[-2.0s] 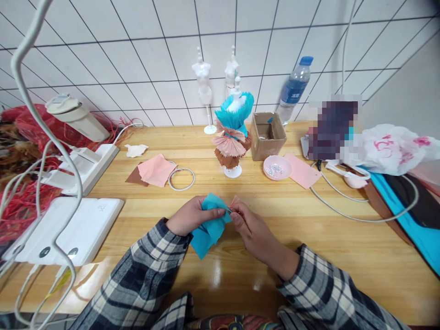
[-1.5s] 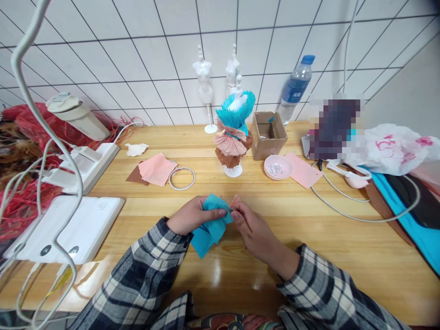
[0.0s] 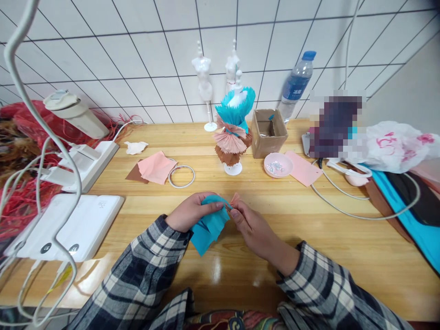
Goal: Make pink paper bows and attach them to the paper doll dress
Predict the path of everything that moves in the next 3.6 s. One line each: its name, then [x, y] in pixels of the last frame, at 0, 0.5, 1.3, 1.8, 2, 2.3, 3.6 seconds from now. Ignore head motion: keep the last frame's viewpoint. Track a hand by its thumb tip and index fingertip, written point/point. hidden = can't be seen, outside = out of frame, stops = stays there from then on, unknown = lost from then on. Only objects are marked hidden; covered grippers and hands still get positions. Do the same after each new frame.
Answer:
left hand: [224, 205]/[225, 208] [227, 212]/[232, 212] [227, 208]/[232, 209] [224, 208]/[227, 214] [222, 208]/[227, 216] [220, 215]/[231, 214] unknown

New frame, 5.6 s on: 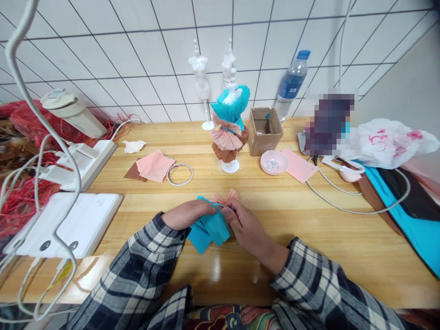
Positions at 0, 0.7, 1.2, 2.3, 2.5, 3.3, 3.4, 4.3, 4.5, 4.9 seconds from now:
blue paper sheet: hidden [206, 229] [207, 237] [147, 168] [150, 163] stops
pink pleated paper bow: [228, 198] [228, 198] [228, 198] [228, 198] [228, 198] [219, 199] [217, 194] [223, 193] [227, 195] [229, 205]
black thread snips: [230, 207] [247, 201] [237, 209] [262, 189] [261, 189] [266, 183] [267, 181] [273, 189] stops
thin blue paper strip: hidden hidden hidden [251, 200] [251, 200] [250, 196] [250, 196] [242, 197] [240, 197] hidden
right hand: [224, 209]/[222, 214] [232, 207]/[234, 208] [227, 212]/[220, 202] [248, 198]/[247, 192] [247, 196]/[246, 192] [265, 187]/[261, 179] [264, 187]/[262, 177] [248, 191]/[247, 194] [241, 194]/[241, 195] [235, 203]/[233, 203]

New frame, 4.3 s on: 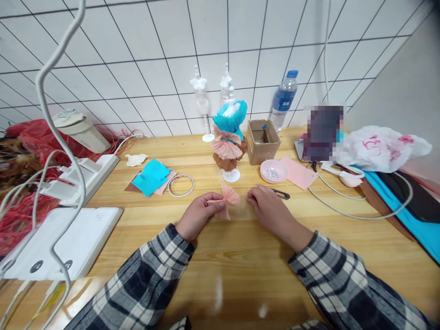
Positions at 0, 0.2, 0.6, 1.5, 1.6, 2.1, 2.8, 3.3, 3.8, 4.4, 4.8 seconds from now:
pink pleated paper bow: [226, 200] [230, 201] [233, 209] [232, 211] [233, 211] [233, 207] [238, 203] [236, 212] [231, 206] stops
thin blue paper strip: [245, 205] [244, 205] hidden hidden hidden [233, 206] [235, 205] [237, 212] [233, 206] [233, 203] [234, 202]
left hand: [227, 203]/[225, 201] [230, 205]/[228, 202] [236, 211]/[234, 211] [236, 211]/[235, 212] [236, 209]/[236, 212] [234, 205]/[235, 211] [236, 212]/[231, 193] [237, 212]/[233, 210] [231, 205]/[226, 203] [228, 203]/[224, 200] [229, 204]/[226, 199]
right hand: [251, 199]/[250, 202] [245, 202]/[245, 203] [239, 211]/[236, 212] [240, 212]/[236, 213] [239, 213]/[236, 213] [235, 210]/[244, 202] [235, 209]/[236, 206] [235, 214]/[238, 204] [237, 209]/[239, 196] [238, 210]/[237, 205] [250, 195]/[246, 197]

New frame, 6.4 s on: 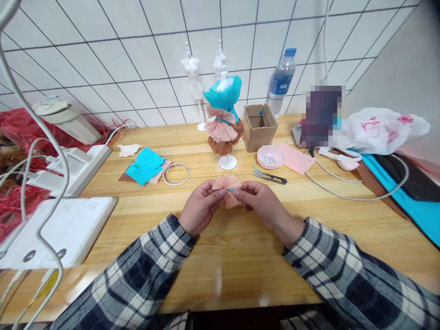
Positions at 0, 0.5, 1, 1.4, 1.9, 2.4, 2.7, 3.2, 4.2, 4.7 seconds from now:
pink pleated paper bow: [228, 191] [231, 192] [230, 193] [231, 194] [234, 196] [232, 192] [229, 197] [230, 197] [234, 198] [229, 197]
left hand: [227, 191]/[226, 185] [229, 193]/[221, 190] [228, 192]/[217, 189] [230, 193]/[227, 192] [235, 200]/[239, 196] [237, 201]/[235, 202] [228, 192]/[232, 201] [233, 197]/[234, 199] [235, 198]/[235, 200] [232, 196]/[234, 199]
right hand: [232, 192]/[238, 195] [233, 196]/[233, 193] [230, 197]/[231, 196] [232, 198]/[236, 198] [233, 196]/[235, 196] [233, 197]/[232, 195] [233, 199]/[231, 197] [235, 197]/[235, 197] [235, 197]/[238, 198] [230, 198]/[228, 195]

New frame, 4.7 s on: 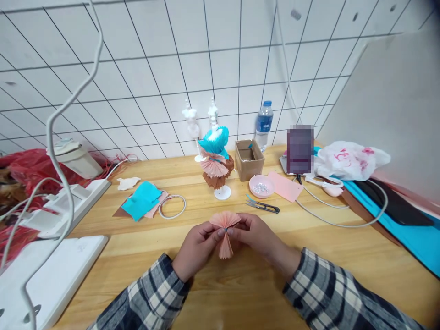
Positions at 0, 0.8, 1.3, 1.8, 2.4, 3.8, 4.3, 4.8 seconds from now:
pink pleated paper bow: [225, 231] [226, 230] [226, 230] [225, 233] [223, 233] [226, 231] [225, 230] [226, 243]
left hand: [228, 231]/[231, 233] [226, 228]/[229, 230] [229, 230]/[232, 229] [227, 232]/[232, 229] [228, 233]/[231, 230] [229, 229]/[228, 225] [231, 232]/[227, 236] [234, 248]/[235, 250]
right hand: [226, 233]/[224, 229] [226, 229]/[230, 229] [229, 230]/[230, 228] [228, 231]/[228, 231] [229, 234]/[231, 235] [229, 227]/[230, 224] [232, 229]/[229, 214] [229, 235]/[233, 235]

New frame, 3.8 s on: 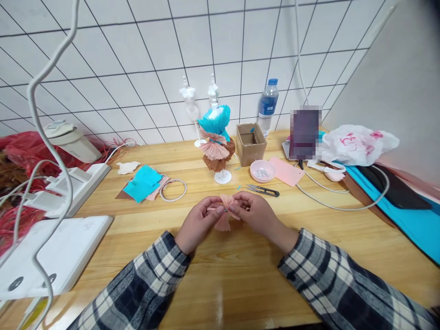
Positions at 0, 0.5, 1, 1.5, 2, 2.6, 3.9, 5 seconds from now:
pink pleated paper bow: [225, 210] [225, 210] [226, 221] [225, 207] [226, 213] [223, 222] [225, 218] [225, 218]
thin white tape roll: [173, 190] [173, 190] [173, 190] [173, 190] [173, 190] [173, 190] [195, 192] [208, 205]
left hand: [229, 210]/[227, 206] [231, 212]/[226, 216] [233, 227]/[233, 229] [230, 214]/[225, 202] [222, 215]/[224, 214] [224, 226]/[223, 222] [199, 204]/[199, 202] [219, 220]/[218, 217]
right hand: [229, 208]/[230, 206] [231, 210]/[229, 196] [228, 215]/[232, 215] [232, 206]/[234, 204] [231, 205]/[230, 195] [231, 212]/[222, 197] [236, 203]/[231, 192] [223, 214]/[222, 210]

